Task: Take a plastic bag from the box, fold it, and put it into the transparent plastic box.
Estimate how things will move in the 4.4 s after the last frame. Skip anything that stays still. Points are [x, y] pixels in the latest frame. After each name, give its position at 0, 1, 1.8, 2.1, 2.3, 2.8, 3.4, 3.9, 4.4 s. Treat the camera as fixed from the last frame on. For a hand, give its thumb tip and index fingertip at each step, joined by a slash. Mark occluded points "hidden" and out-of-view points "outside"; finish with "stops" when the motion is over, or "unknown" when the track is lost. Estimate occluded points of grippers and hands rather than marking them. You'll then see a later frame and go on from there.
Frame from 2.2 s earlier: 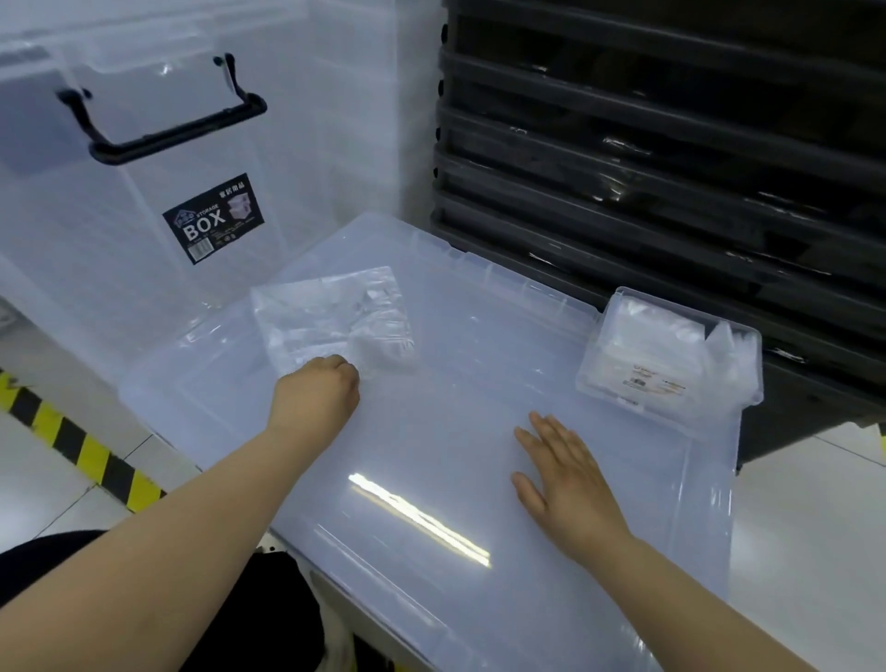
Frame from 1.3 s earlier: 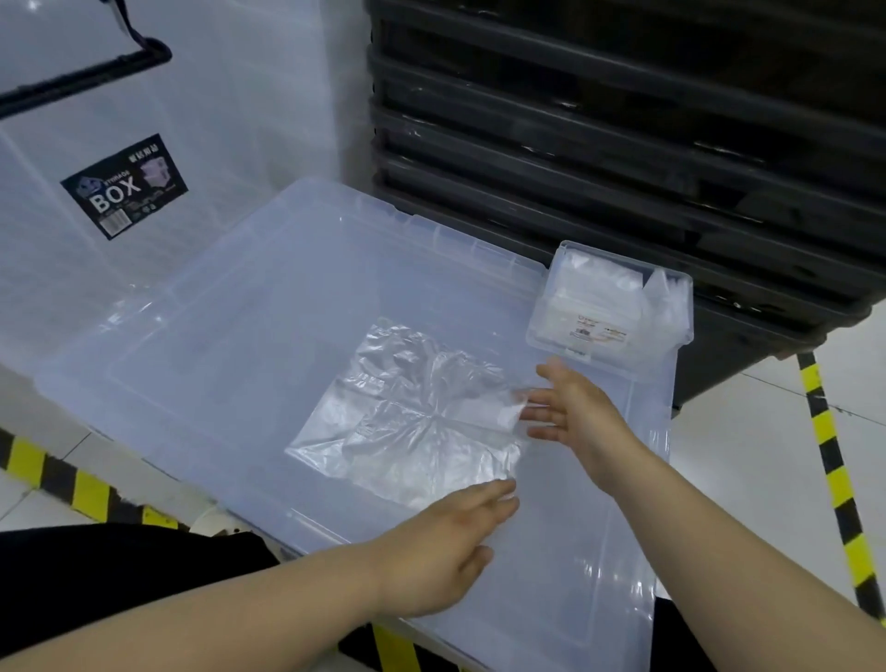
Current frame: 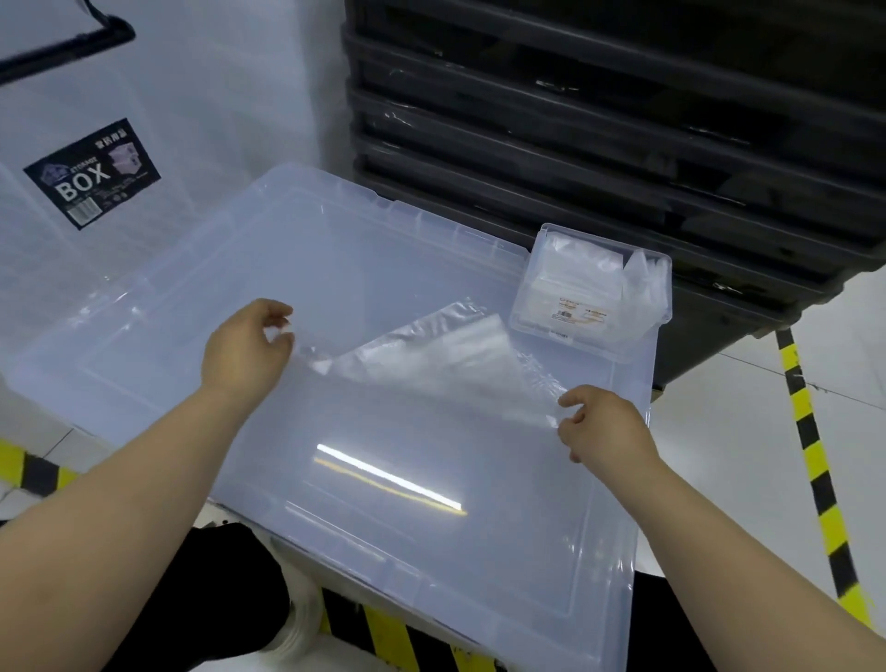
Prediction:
thin clear plastic bag: [436, 363] [442, 409] [434, 393] [434, 405] [429, 405] [437, 386] [434, 400] [434, 390] [446, 387]
left hand: [281, 326]/[283, 308] [411, 443]/[398, 458] [306, 404]/[354, 383] [320, 486]/[363, 426] [349, 497]/[366, 461] [328, 460]/[370, 443] [355, 443]/[362, 399] [348, 344]/[348, 331] [446, 422]/[458, 359]
right hand: [565, 416]/[556, 394] [504, 428]/[494, 376] [502, 418]/[504, 376] [488, 436]/[511, 402] [432, 510]/[436, 427] [496, 431]/[478, 423] [528, 414]/[523, 434] [533, 412]/[525, 422] [542, 428]/[542, 386]

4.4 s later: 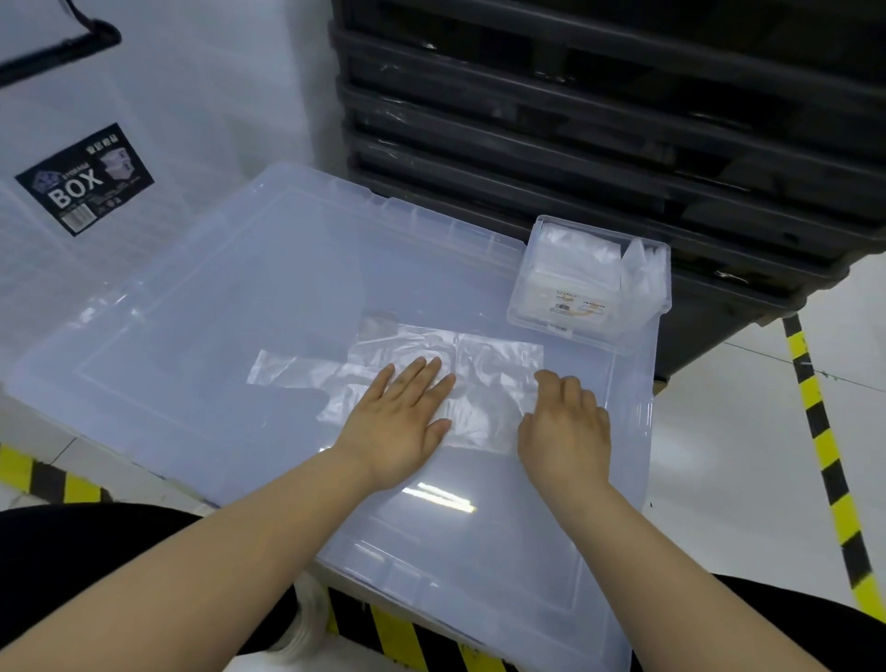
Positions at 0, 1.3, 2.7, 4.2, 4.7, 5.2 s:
thin clear plastic bag: [443, 384] [431, 378] [428, 388] [424, 395] [412, 391] [431, 420]
left hand: [443, 419]/[455, 355] [413, 445]/[428, 368] [412, 388]/[411, 371] [400, 393]/[385, 357] [394, 400]/[372, 398] [426, 394]/[425, 406]
right hand: [542, 423]/[541, 381] [457, 435]/[464, 379] [521, 392]/[522, 388] [493, 401]/[505, 356] [492, 397]/[497, 375] [461, 481]/[447, 425]

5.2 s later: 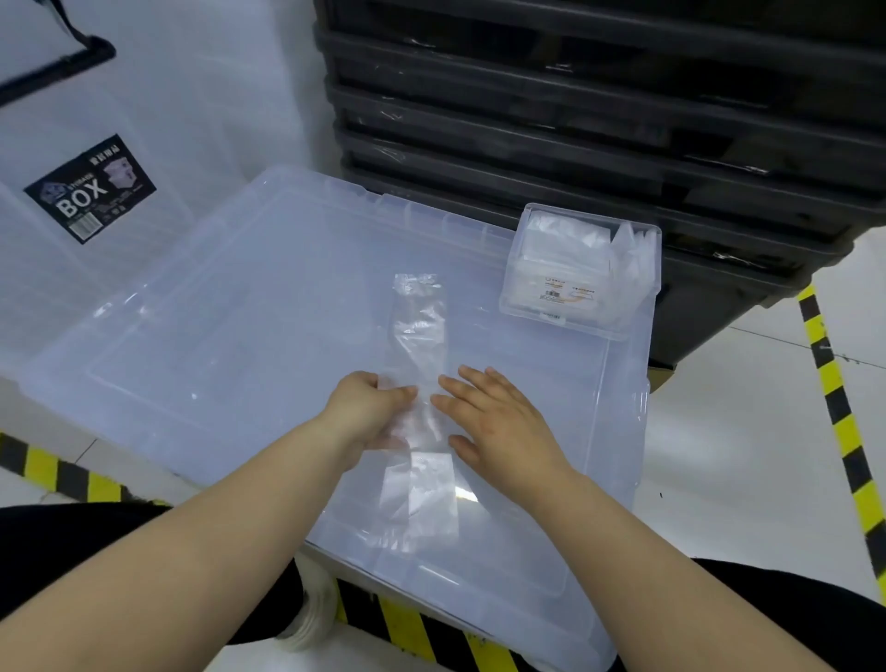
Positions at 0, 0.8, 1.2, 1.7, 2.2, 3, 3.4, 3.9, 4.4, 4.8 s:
thin clear plastic bag: [421, 409] [406, 410] [409, 394] [406, 369] [419, 353] [436, 346] [426, 350] [434, 349] [436, 344] [429, 370]
left hand: [416, 383]/[414, 394] [395, 442]/[390, 456] [391, 432]/[398, 440] [398, 447]/[394, 405] [396, 384]/[379, 335] [424, 429]/[426, 396] [427, 434]/[434, 400] [425, 431]/[426, 395] [401, 428]/[417, 372] [402, 406]/[391, 425]
right hand: [453, 468]/[437, 414] [440, 435]/[430, 437] [420, 471]/[401, 422] [417, 408]/[402, 410] [421, 345]/[422, 362] [434, 376]/[444, 387] [420, 345]/[417, 320] [464, 347]/[456, 331] [446, 409]/[439, 427] [464, 408]/[455, 415]

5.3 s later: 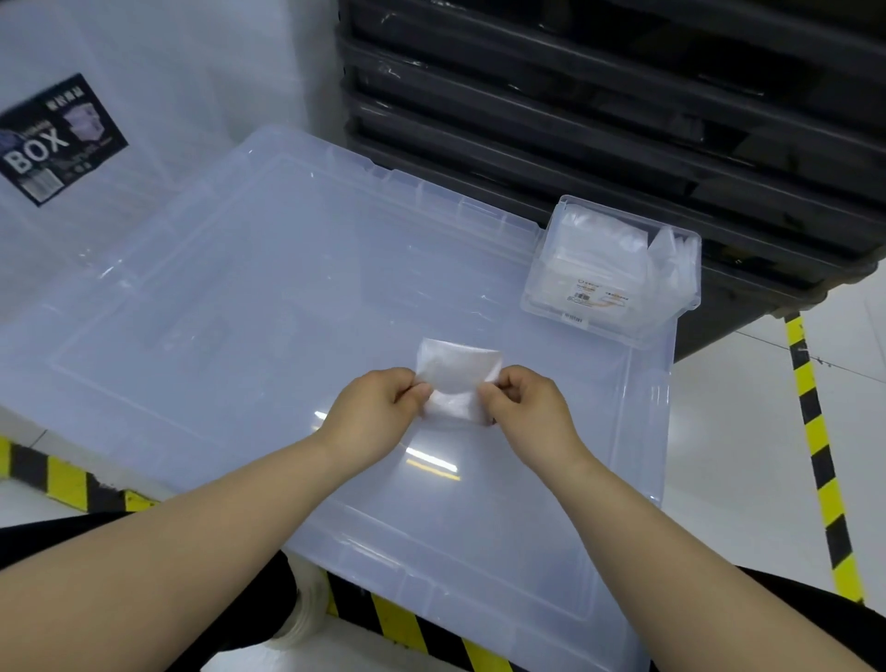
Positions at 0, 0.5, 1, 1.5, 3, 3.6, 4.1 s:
thin clear plastic bag: [457, 381] [446, 386] [436, 393] [447, 388] [620, 213] [588, 241] [567, 254]
left hand: [423, 378]/[404, 410] [427, 397]/[420, 373] [443, 404]/[431, 340] [441, 376]/[435, 327] [549, 265]/[548, 225] [558, 274]/[552, 232] [553, 269]/[551, 233]
right hand: [479, 379]/[491, 402] [471, 362]/[469, 383] [438, 390]/[436, 363] [475, 395]/[470, 332] [645, 209]/[652, 221] [596, 227]/[607, 193] [572, 252]/[554, 236]

